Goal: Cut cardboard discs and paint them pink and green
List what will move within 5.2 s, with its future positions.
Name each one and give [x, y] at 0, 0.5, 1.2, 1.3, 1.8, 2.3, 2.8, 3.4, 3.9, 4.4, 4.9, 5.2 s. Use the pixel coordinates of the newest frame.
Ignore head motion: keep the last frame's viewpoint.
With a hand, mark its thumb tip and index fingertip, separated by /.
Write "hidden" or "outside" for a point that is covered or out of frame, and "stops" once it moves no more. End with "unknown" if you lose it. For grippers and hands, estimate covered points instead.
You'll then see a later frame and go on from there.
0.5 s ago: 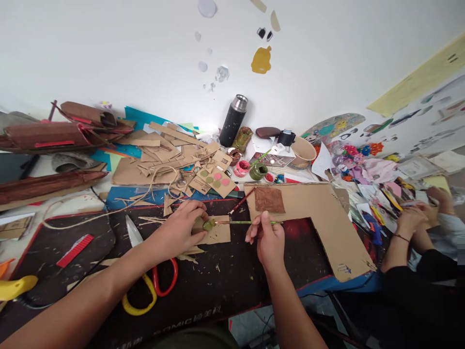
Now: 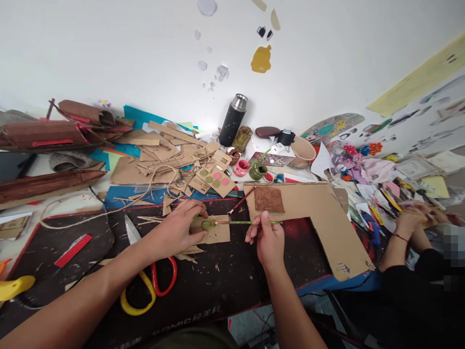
small green cardboard disc: [206, 225] [207, 225] [206, 226] [207, 225] [206, 225] [205, 225] [206, 224] [207, 219] [218, 187] stops
left hand: [204, 230]/[207, 220] [204, 228]/[206, 223] [204, 227]/[206, 223] [204, 227]/[206, 223] [204, 227]/[206, 223] [203, 227]/[206, 223] [203, 227]/[206, 222] [204, 220]/[202, 216] [220, 195]/[220, 189] [219, 191]/[224, 185] stops

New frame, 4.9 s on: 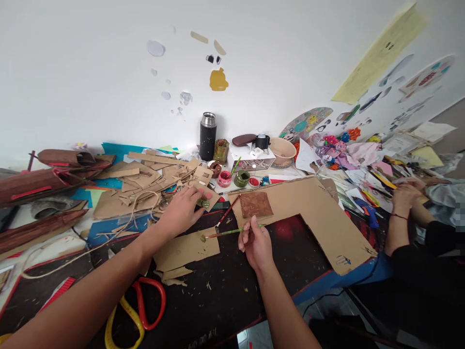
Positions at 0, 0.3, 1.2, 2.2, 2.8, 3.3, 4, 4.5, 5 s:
green-handled paintbrush: [235, 231] [235, 231] [235, 231] [264, 196] [257, 175] [250, 181] stops
small green cardboard disc: [202, 202] [202, 202] [186, 192] stops
left hand: [203, 206]/[206, 199] [204, 206]/[208, 199] [181, 193]/[183, 217] unknown
right hand: [254, 216]/[245, 229] [254, 215]/[245, 230] [255, 215]/[245, 229] [287, 183]/[275, 195] [268, 164]/[262, 175] [263, 176]/[266, 182] [263, 179]/[256, 188] [226, 196]/[219, 202] [133, 282]/[140, 275]

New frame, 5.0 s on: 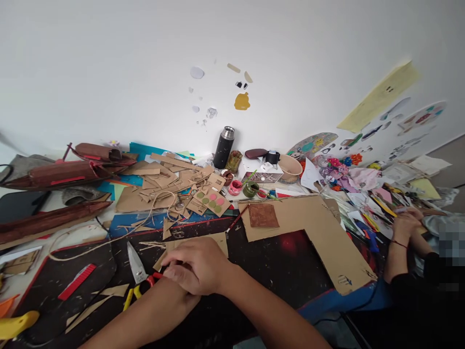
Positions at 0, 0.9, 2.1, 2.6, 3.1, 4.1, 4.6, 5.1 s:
brown cardboard boat hull: [51, 222] [51, 222] [52, 217] [147, 226] [190, 250] [172, 232] [174, 237] [178, 243]
left hand: [202, 287]/[210, 281] [171, 320]/[184, 318] [27, 230]/[17, 204] [129, 244]/[133, 210] [174, 270]/[182, 225] [156, 223]/[166, 211] [158, 225]/[167, 213] [164, 236]/[163, 233]
right hand: [158, 272]/[159, 269] [160, 270]/[142, 287] [196, 260]/[192, 276] [204, 252]/[195, 262] [223, 242]/[208, 236] [250, 220]/[238, 222] [272, 198]/[268, 204] [271, 190]/[265, 191]

